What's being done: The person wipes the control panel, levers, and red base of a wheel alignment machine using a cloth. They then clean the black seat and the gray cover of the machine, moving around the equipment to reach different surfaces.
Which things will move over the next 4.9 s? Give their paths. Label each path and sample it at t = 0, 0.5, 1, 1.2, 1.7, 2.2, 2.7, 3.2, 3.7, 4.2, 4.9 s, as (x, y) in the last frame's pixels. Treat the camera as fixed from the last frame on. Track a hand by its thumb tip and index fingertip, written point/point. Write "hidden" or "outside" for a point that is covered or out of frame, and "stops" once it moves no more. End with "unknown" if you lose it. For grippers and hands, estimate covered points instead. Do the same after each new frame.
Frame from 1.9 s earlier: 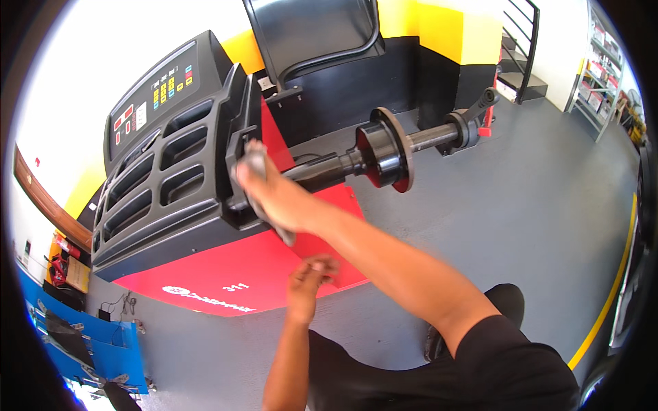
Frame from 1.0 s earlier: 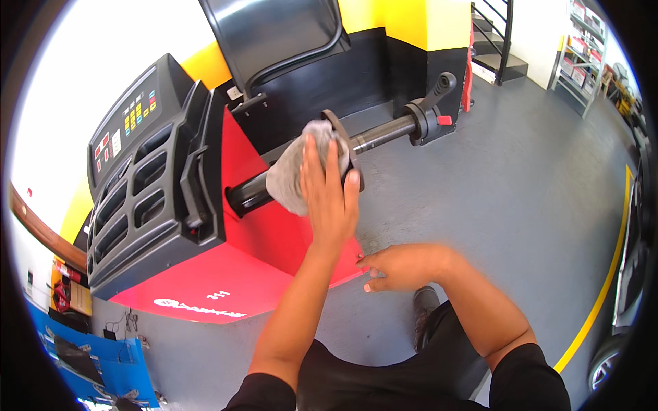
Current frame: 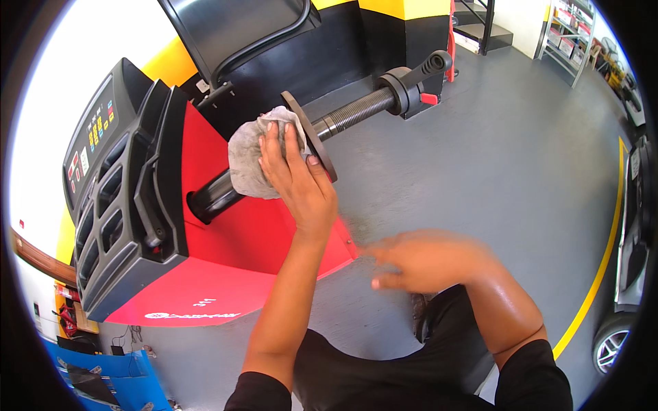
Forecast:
gray cleaning cloth: (259, 154) (266, 153) (272, 94) (272, 159) (268, 128) (274, 130) (280, 128) (279, 129) (277, 131) (278, 125) (275, 111)
black wing nut with red tab: (403, 91) (403, 91) (403, 91) (403, 91) (406, 92) (406, 94) (406, 91) (347, 120) (326, 131) stops
left hand: (311, 156)/(290, 125) (303, 143)/(288, 115) (279, 109)/(279, 112) (317, 174)/(298, 142) (306, 139)/(292, 107) (309, 154)/(295, 123) (314, 153)/(299, 121) (314, 154)/(299, 121) (314, 152)/(297, 119) (316, 143)/(295, 119) (303, 125)/(281, 106)
right hand: (378, 284)/(370, 251) (373, 276)/(364, 246) (386, 229)/(386, 211) (411, 214)/(415, 204) (427, 118)/(438, 113) (408, 126)/(416, 131) (411, 123)/(421, 123) (362, 150)/(374, 145) (391, 233)/(408, 201) (378, 266)/(388, 244) (366, 280)/(371, 252)

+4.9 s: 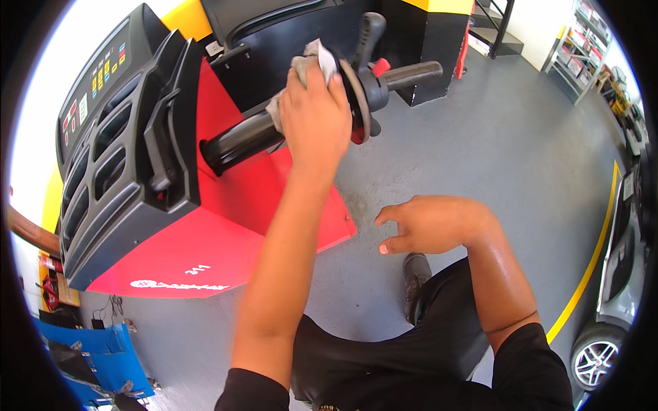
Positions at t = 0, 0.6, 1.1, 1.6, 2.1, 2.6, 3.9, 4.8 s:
gray cleaning cloth: (311, 67) (310, 64) (310, 77) (344, 223) (346, 230) (260, 195) (261, 189) (202, 126)
left hand: (338, 85)/(317, 64) (332, 82)/(316, 65) (347, 98)/(327, 68) (335, 219)/(340, 209) (315, 255)/(334, 250) (358, 302)/(354, 290) (355, 342)/(348, 339) (360, 350)/(357, 344)
right hand: (387, 248)/(389, 223) (394, 255)/(393, 231) (400, 258)/(399, 234) (392, 245)/(394, 219) (343, 231)/(339, 220) (258, 215)/(253, 202) (248, 179)/(247, 166) (239, 175)/(230, 164)

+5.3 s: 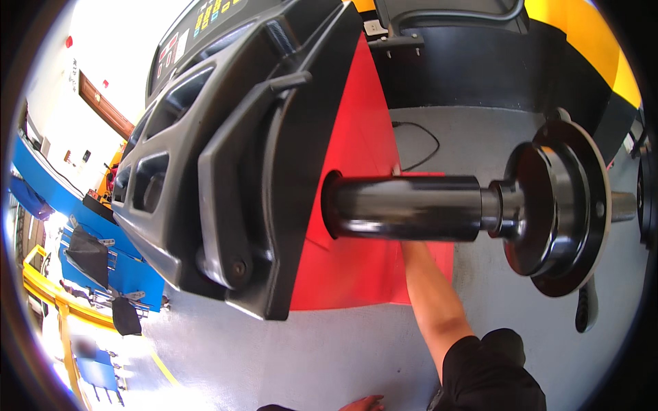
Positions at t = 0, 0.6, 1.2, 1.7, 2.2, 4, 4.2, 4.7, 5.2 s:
gray cleaning cloth: (396, 171) (368, 33) (357, 63) (383, 172) (392, 228) (415, 268) (419, 233) (424, 250) (397, 292)
left hand: (377, 410)/(378, 400) outside/(370, 404) (378, 410)/(374, 399) outside/(373, 400) (359, 397)/(360, 378) (361, 385)/(359, 368) (363, 386)/(362, 369) (364, 393)/(364, 373) (369, 408)/(373, 386)
right hand: (369, 183)/(368, 155) (356, 45)/(363, 36) (355, 76)/(356, 54) (392, 143)/(390, 140) (394, 216)/(387, 213) (426, 273)/(423, 269) (428, 241)/(428, 237) (439, 254)/(439, 252) (404, 296)/(405, 291)

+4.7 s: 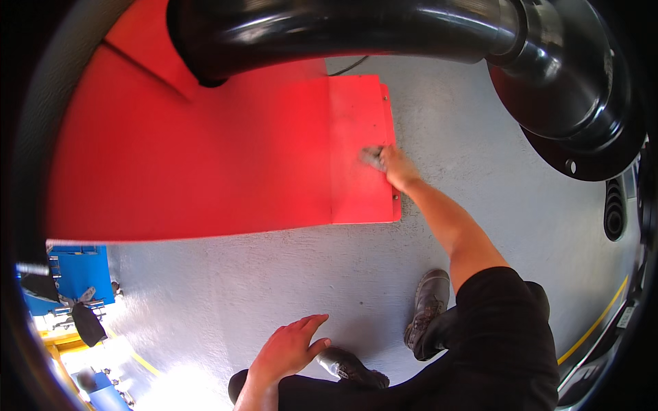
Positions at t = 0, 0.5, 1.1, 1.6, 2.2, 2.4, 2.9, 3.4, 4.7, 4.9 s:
gray cleaning cloth: (372, 157) (347, 208) (343, 200) (404, 159) (403, 213) (400, 215) (387, 292) (571, 358) (475, 45) (436, 78)
left hand: (334, 341)/(327, 315) (345, 361)/(342, 331) (339, 352)/(334, 323) (340, 352)/(337, 325) (342, 351)/(341, 323) (342, 354)/(342, 326) (420, 397)/(419, 373) outside (641, 198)/(618, 247) (626, 159)/(605, 217)
right hand: (390, 161)/(390, 159) (355, 212)/(356, 205) (348, 206)/(347, 197) (407, 157)/(404, 149) (405, 205)/(402, 202) (401, 210)/(400, 198) (393, 290)/(382, 283) (577, 359)/(573, 345) (474, 38)/(462, 33) (435, 76)/(425, 75)

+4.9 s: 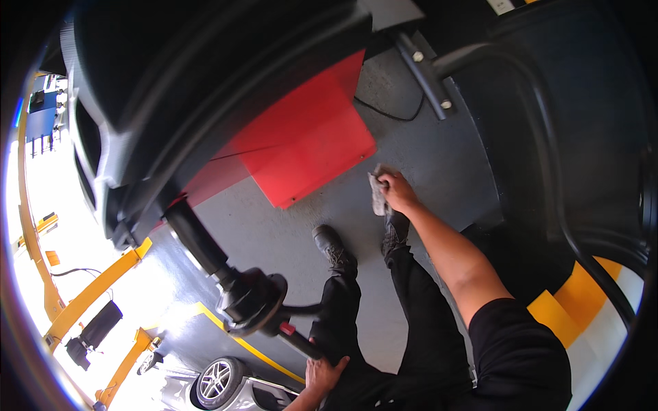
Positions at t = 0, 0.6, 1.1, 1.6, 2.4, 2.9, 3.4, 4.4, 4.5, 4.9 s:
gray cleaning cloth: (378, 190) (286, 159) (341, 132) (381, 131) (349, 117) (312, 163) (323, 177) (367, 163) (367, 161) (360, 166)
left hand: (345, 359)/(308, 342) (333, 343)/(295, 326) (335, 345)/(298, 329) (334, 348)/(298, 331) unknown
right hand: (380, 189)/(378, 180) (287, 164)/(286, 157) (346, 151)/(335, 140) (375, 134)/(381, 129) (344, 124)/(344, 114) (314, 161)/(316, 160) (326, 182)/(323, 179) (371, 157)/(372, 150) (371, 155)/(373, 148) (363, 161)/(363, 156)

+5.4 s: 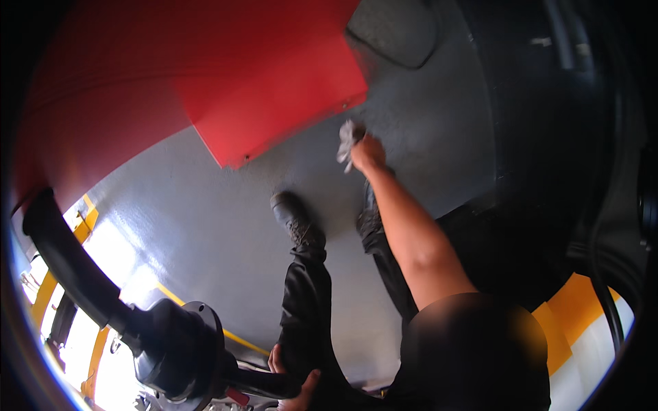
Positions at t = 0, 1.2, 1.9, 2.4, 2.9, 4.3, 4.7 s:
gray cleaning cloth: (350, 142) outside hidden hidden hidden hidden hidden
left hand: (313, 372)/(273, 350) (331, 352)/(295, 326) (373, 371)/(362, 336) (400, 362)/(397, 328) (434, 354)/(422, 310) (532, 256)/(500, 217) (508, 268)/(475, 230)
right hand: (352, 142)/(360, 142) (532, 43)/outside unknown

